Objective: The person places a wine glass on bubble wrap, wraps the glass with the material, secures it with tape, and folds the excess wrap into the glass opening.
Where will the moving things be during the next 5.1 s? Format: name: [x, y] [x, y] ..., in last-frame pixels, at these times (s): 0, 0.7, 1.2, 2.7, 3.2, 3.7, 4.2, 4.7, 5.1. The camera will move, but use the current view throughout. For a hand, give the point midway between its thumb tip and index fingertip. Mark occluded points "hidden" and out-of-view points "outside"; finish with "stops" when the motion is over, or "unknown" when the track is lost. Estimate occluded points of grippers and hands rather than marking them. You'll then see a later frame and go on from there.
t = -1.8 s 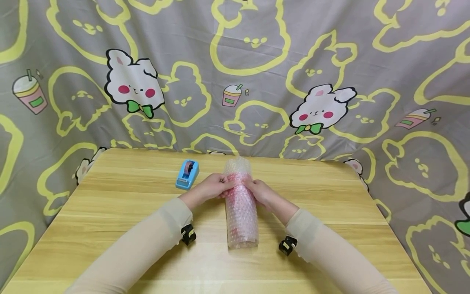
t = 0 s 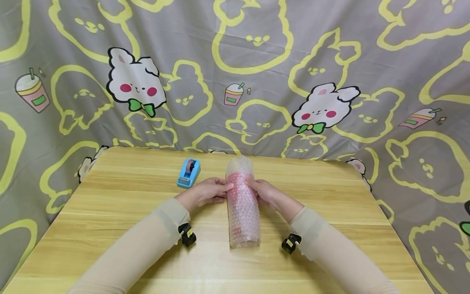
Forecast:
bubble-wrapped red wine glass: [242, 202] [244, 202] [245, 202] [245, 197] [245, 192] [247, 188] [247, 183] [248, 179] [247, 178]
left hand: [230, 186] [230, 186] [230, 189] [237, 179] [236, 174] [237, 171] [238, 168] [239, 166] [240, 163]
right hand: [246, 185] [249, 186] [249, 185] [252, 179] [255, 173] [256, 170] [258, 167] stops

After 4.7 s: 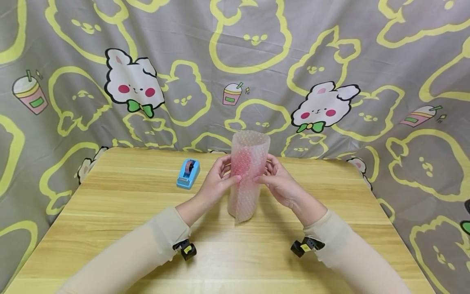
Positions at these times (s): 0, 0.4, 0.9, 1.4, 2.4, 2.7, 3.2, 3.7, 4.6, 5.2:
left hand: [237, 166] [239, 163] [242, 159] [240, 158] [244, 160] [242, 159] [243, 159] [243, 159] [242, 158] [248, 165]
right hand: [257, 167] [257, 167] [254, 167] [255, 164] [254, 159] stops

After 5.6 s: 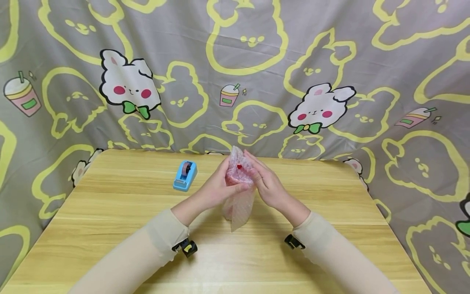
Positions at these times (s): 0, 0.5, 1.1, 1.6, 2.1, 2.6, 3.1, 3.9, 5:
left hand: [245, 169] [244, 170] [240, 172] [240, 171] [240, 174] [239, 178] [239, 181] [242, 186] [240, 190]
right hand: [247, 161] [246, 173] [246, 175] [248, 177] [250, 179] [252, 179] [251, 177] [246, 181] [246, 187]

